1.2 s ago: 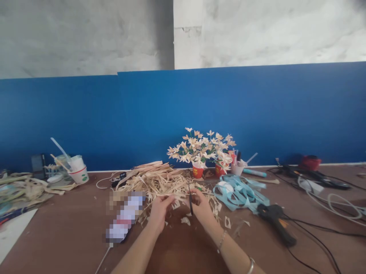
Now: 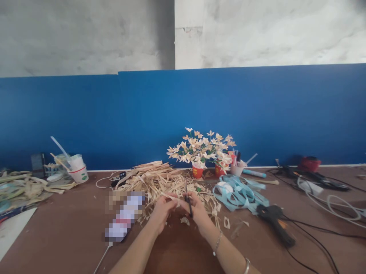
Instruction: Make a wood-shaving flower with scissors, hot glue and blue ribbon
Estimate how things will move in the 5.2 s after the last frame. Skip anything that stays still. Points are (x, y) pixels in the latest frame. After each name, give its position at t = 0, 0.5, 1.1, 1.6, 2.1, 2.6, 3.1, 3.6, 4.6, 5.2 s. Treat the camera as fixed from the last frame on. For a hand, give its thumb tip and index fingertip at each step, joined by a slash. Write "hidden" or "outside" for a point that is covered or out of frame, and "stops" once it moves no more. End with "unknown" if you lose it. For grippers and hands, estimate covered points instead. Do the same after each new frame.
black-handled scissors: (189, 202) (190, 200) (190, 202) (188, 204) (187, 208) (174, 191) (174, 187) (180, 189) (179, 217) (179, 218)
short pale wood-shaving strip: (174, 199) (180, 203) (179, 205) (156, 190) (144, 185) (149, 187) (151, 183) (152, 184) (152, 187) (158, 194)
left hand: (178, 200)/(176, 197) (184, 206)/(182, 206) (180, 200)/(179, 205) (162, 188)/(162, 189) (151, 187)/(151, 184) (152, 188)/(153, 185) (155, 189)/(154, 185) (157, 190)/(155, 185) (161, 189)/(158, 189) (161, 191)/(159, 193)
right hand: (180, 202)/(184, 197) (182, 203)/(187, 195) (181, 204)/(186, 197) (180, 204)/(184, 200) (180, 207)/(181, 203) (180, 198)/(179, 195) (177, 193)/(174, 193) (176, 194)/(173, 193) (171, 222)/(175, 218) (171, 222)/(173, 218)

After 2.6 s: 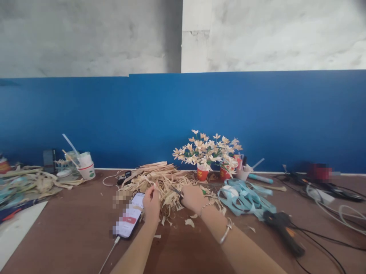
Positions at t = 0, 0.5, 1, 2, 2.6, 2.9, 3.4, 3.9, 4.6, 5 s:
black-handled scissors: (179, 193) (178, 188) (185, 191) (184, 218) (184, 220) (183, 215) (186, 208) (191, 202) (195, 204) (194, 205)
short pale wood-shaving strip: (154, 186) (156, 183) (157, 184) (158, 186) (163, 194) (174, 201) (176, 204) (180, 204) (184, 203) (184, 202)
left hand: (157, 188)/(158, 185) (160, 189)/(159, 186) (162, 190)/(160, 185) (166, 189)/(163, 189) (166, 191)/(164, 193) (174, 193)/(172, 200) (175, 192)/(174, 198) (182, 207)/(185, 205) (185, 200)/(184, 203) (185, 200)/(183, 200)
right hand: (184, 200)/(183, 196) (182, 194)/(179, 194) (181, 195)/(178, 194) (176, 222)/(179, 218) (176, 223)/(178, 219) (174, 215)/(177, 214) (178, 206)/(181, 208) (185, 207)/(183, 205) (188, 200)/(191, 196) (190, 203)/(190, 196)

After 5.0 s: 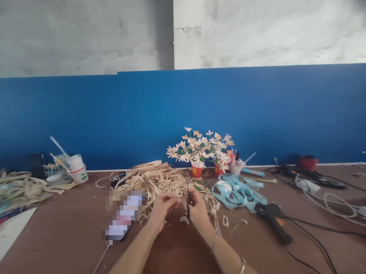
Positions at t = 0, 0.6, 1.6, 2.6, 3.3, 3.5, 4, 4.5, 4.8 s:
black-handled scissors: (188, 202) (181, 213) (181, 209) (182, 210) (183, 213) (184, 214) (185, 217) stops
short pale wood-shaving strip: (178, 199) (160, 190) (163, 193) (162, 192) (159, 193) stops
left hand: (179, 198)/(177, 198) (161, 187)/(159, 189) (165, 188)/(164, 192) (165, 187)/(163, 190) (165, 188)/(163, 192) (166, 189)/(164, 194) (168, 192)/(165, 197) (165, 188)/(162, 195) (165, 189)/(161, 196)
right hand: (184, 201)/(184, 193) (171, 216)/(175, 213) (172, 212)/(175, 212) (175, 216)/(179, 217) (178, 219)/(180, 220) (178, 222)/(182, 223) (181, 225)/(183, 226) stops

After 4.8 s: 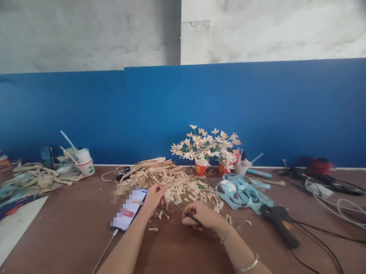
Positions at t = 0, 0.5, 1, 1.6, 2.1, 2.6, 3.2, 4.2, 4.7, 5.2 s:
black-handled scissors: (187, 215) (187, 215) (188, 214) (188, 212) (186, 211) (186, 211) (187, 210) (191, 208) (192, 210) (194, 211)
left hand: (169, 185)/(164, 193) (169, 186)/(164, 193) (169, 186)/(164, 192) (166, 183)/(162, 191) (166, 184)/(163, 191) (167, 185)/(165, 190) (168, 185)/(167, 188) (174, 188)/(170, 195) (174, 188)/(170, 195) (176, 191)/(172, 197)
right hand: (184, 222)/(185, 222) (184, 223)/(185, 224) (184, 223)/(185, 223) (180, 218)/(184, 218) (179, 218)/(182, 216) (178, 216)/(182, 215) (179, 215)/(182, 215) (189, 218)/(189, 217) (189, 218)/(191, 219) (190, 219)/(191, 220)

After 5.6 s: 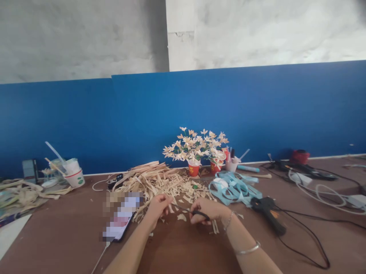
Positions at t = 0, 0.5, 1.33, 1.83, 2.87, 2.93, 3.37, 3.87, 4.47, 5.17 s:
black-handled scissors: (192, 212) (192, 206) (174, 198) (170, 194) stops
short pale wood-shaving strip: (166, 199) (156, 191) (168, 199) (164, 196) (156, 192) (158, 193) (162, 196) hidden hidden hidden
left hand: (173, 196)/(169, 205) (164, 191)/(161, 191) (178, 198)/(179, 199) unknown
right hand: (192, 224)/(193, 223) (186, 213)/(187, 211) (181, 211)/(177, 201) (190, 197)/(182, 197) (192, 212)/(186, 211) (191, 211)/(186, 211) (191, 194)/(187, 192) (184, 204)/(183, 206) stops

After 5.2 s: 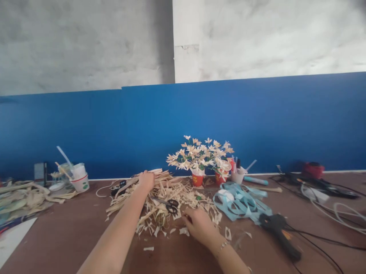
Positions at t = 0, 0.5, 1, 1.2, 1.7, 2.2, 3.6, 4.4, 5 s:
long thin wood-shaving strip: (153, 172) (151, 163) (174, 199) (178, 213) (178, 214) (180, 216) (176, 213) (180, 214) (177, 212)
left hand: (155, 179)/(155, 181) (145, 167)/(147, 168) (174, 194)/(174, 196) (180, 205)/(179, 208) (180, 209)/(179, 210) (180, 209)/(179, 212) (175, 202)/(174, 206) (182, 209)/(180, 213) (177, 205)/(176, 208)
right hand: (186, 217)/(185, 221) (185, 218)/(184, 221) (182, 204)/(180, 214) (178, 211)/(182, 220) (179, 216)/(180, 224) (180, 217)/(180, 222) (177, 209)/(178, 217) (181, 217)/(184, 223) (177, 215)/(180, 220)

